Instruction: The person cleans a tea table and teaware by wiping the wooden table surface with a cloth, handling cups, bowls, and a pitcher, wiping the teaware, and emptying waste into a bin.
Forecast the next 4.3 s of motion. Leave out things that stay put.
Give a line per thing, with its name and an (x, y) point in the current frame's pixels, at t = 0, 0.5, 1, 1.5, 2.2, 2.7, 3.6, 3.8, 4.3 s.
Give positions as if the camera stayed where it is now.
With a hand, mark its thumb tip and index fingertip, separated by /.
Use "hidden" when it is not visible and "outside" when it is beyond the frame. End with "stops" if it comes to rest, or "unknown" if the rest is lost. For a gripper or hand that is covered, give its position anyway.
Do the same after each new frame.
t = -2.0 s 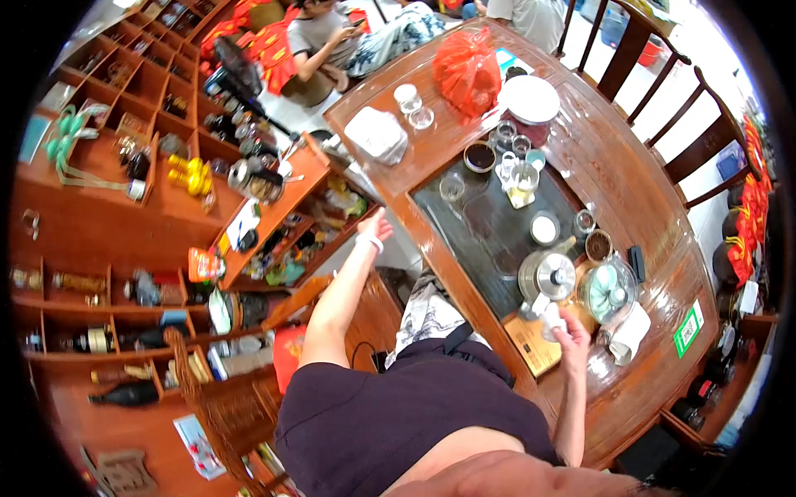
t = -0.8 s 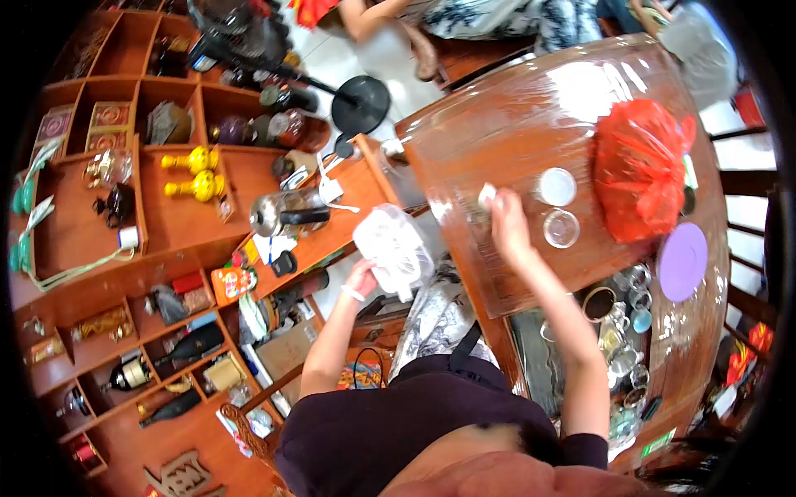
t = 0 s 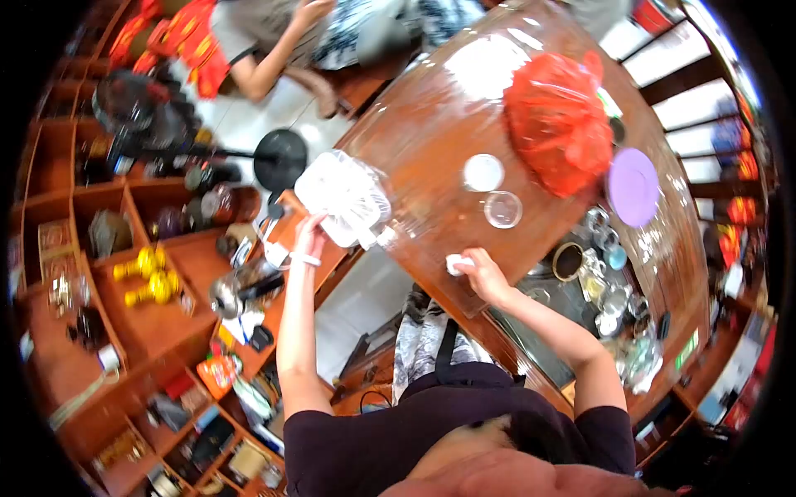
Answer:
white wiping cloth: (456, 263) (498, 287) (557, 279) (570, 219) (545, 121) (537, 55) (641, 103) (664, 154) (644, 126)
clear plastic box with white contents: (343, 198) (397, 184) stops
red plastic bag: (558, 122) (558, 122) (556, 106) outside (507, 82) (544, 105) (551, 104) stops
dark metal ashtray cup: (616, 129) (616, 129) (616, 129) (616, 129) (616, 129) (616, 129) (616, 129) (616, 136) (601, 111)
left hand: (322, 214)/(325, 209) (498, 129)/(481, 88) (557, 55)/(560, 56) outside (514, 41)/(515, 35) (548, 104)/(557, 87) (600, 134)/(624, 116) (603, 138)/(624, 125) (612, 152)/(624, 117)
right hand: (471, 274)/(458, 266) (508, 295)/(500, 288) (560, 293)/(560, 281) (574, 234)/(574, 223) (547, 134)/(549, 121) (543, 73)/(538, 58) (639, 115)/(640, 104) (659, 160)/(661, 151) (644, 137)/(637, 126)

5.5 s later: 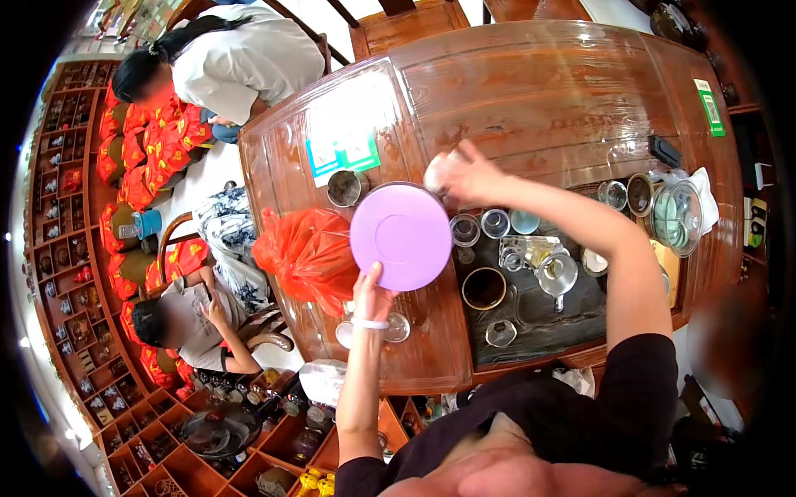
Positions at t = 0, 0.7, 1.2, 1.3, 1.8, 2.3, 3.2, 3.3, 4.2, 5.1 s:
white wiping cloth: (437, 171) (469, 159) (524, 169) (529, 169) (409, 153) (485, 105) (569, 139) (597, 126) (460, 141) (546, 159)
round purple lid: (400, 236) (360, 229) (408, 228) (406, 235) (413, 231) (413, 229) (413, 226) (413, 225) (405, 202) (405, 210)
glass bowl with red fruit: (404, 232) (412, 215) stops
left hand: (377, 263)/(381, 251) (330, 257)/(355, 262) (386, 255)/(400, 266) (387, 262)/(400, 279) (388, 258)/(393, 265) unknown
right hand: (456, 191)/(439, 181) (476, 182)/(464, 166) (536, 185)/(522, 174) (542, 182)/(530, 172) (393, 154)/(406, 150) (497, 123)/(490, 111) (576, 149)/(571, 143) (599, 128)/(600, 127) (471, 151)/(462, 142) (559, 166)/(548, 163)

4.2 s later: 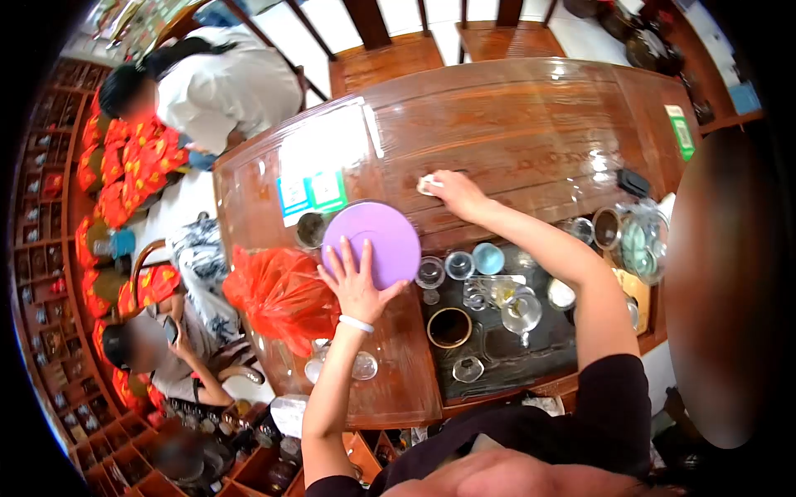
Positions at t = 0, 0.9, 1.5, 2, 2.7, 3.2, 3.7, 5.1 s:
white wiping cloth: (427, 185) (511, 201) (536, 237) (537, 260) (554, 334) (529, 336) (501, 338) (506, 354)
dark metal ashtray cup: (311, 229) (308, 226) (398, 342) (398, 338) stops
left hand: (400, 282)/(364, 242) (312, 244)/(301, 204) (401, 359)/(391, 322) (429, 346)/(425, 314) (489, 304)/(493, 293) (488, 304)/(497, 292) (489, 305)/(498, 294) (468, 359)/(471, 351)
right hand: (437, 194)/(428, 186) (523, 207)/(513, 205) (543, 245)/(541, 241) (539, 262)/(537, 257) (552, 344)/(556, 333) (508, 296)/(506, 286) (505, 343)/(505, 336) (511, 357)/(512, 352)

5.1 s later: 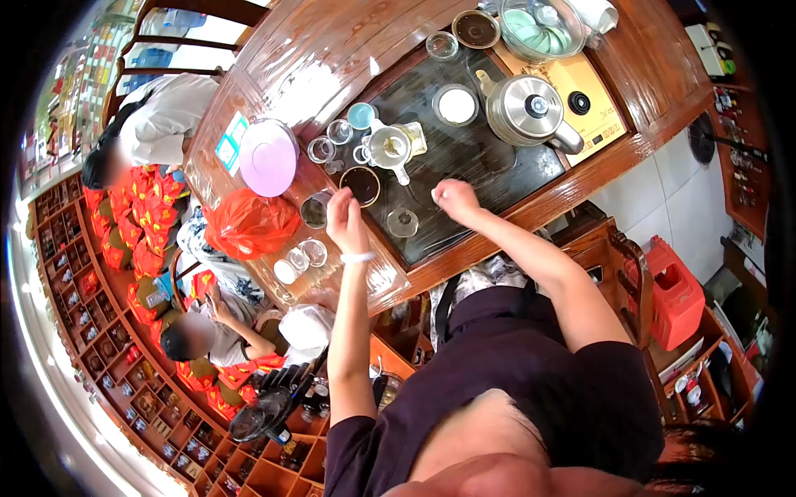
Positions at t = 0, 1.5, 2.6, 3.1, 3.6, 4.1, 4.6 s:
white wiping cloth: (437, 195) (461, 182) (480, 164) (437, 107) (534, 214) (538, 220) (533, 212)
round white strainer holder with metal rim: (456, 106) (456, 106) (452, 178) (433, 186) stops
glass kettle with steel lid: (525, 111) (525, 111) (525, 111) (525, 111) (527, 110) (554, 126) (647, 84)
left hand: (352, 201)/(349, 192) (441, 208)/(441, 197) (459, 194)/(454, 156) (461, 205)/(448, 176) (572, 138)/(572, 137) (581, 172)/(584, 177) (661, 135)/(657, 136)
right hand: (444, 198)/(444, 191) (465, 175)/(455, 162) (485, 169)/(479, 165) (437, 114)/(436, 108) (533, 203)/(533, 201) (536, 208)/(536, 201) (536, 210)/(531, 202)

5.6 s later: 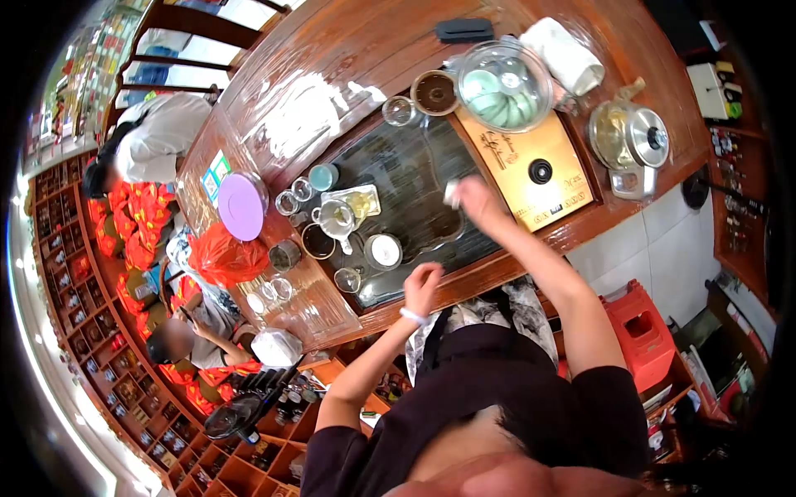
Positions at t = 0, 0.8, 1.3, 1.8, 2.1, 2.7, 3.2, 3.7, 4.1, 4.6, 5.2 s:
white wiping cloth: (451, 194) (434, 139) (449, 132) (413, 119) (395, 109) (419, 217) (459, 131) (440, 98) (417, 105) (432, 106) (441, 98)
small clear glass cup: (398, 111) (398, 111) (403, 109) (349, 148) (343, 154) (390, 126) stops
brown ceramic bowl: (435, 92) (435, 92) (435, 92) (435, 92) (435, 92) (435, 92) (434, 96) (409, 156) (398, 169) (396, 159) (390, 166)
left hand: (440, 269)/(443, 268) (415, 292)/(416, 288) (415, 127)/(392, 94) (359, 160)/(341, 132) (354, 165)/(332, 140) (399, 141)/(384, 111) (437, 122)/(435, 75) (412, 182)/(410, 128) (404, 195)/(395, 143) (402, 184)/(392, 132) (397, 188)/(383, 137)
right hand: (462, 199)/(459, 199) (441, 144)/(433, 140) (457, 140)/(448, 129) (417, 137)/(416, 116) (393, 124)/(399, 102) (429, 228)/(418, 216) (472, 145)/(465, 128) (433, 111)/(447, 90) (425, 120)/(418, 101) (444, 123)/(432, 109) (437, 116)/(435, 100)

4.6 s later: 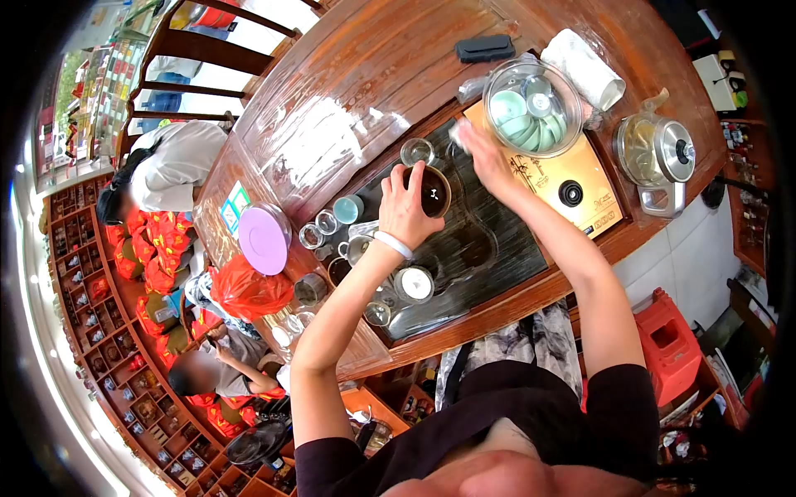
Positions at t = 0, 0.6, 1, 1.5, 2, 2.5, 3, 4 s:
white wiping cloth: (459, 132) (467, 122) (484, 171) (484, 213) (484, 213) (467, 201) (446, 153) (481, 226)
brown ceramic bowl: (427, 191) (419, 199) (427, 178) (422, 189) (424, 192) (420, 200) (431, 177) (457, 119)
clear plastic wrapper: (471, 89) (471, 89) (471, 89) (453, 101) (518, 53) (512, 58) stops
left hand: (434, 218)/(422, 164) (429, 222)/(413, 169) (437, 205)/(420, 152) (431, 215)/(417, 160) (434, 220)/(416, 164) (431, 227)/(416, 174) (440, 202)/(425, 148) (466, 141)/(437, 97)
right hand: (472, 149)/(459, 135) (464, 142)/(460, 124) (493, 185)/(485, 173) (450, 126)/(447, 120) (478, 78)/(480, 71) (476, 204)/(469, 201) (450, 174)/(445, 160) (496, 234)/(482, 226)

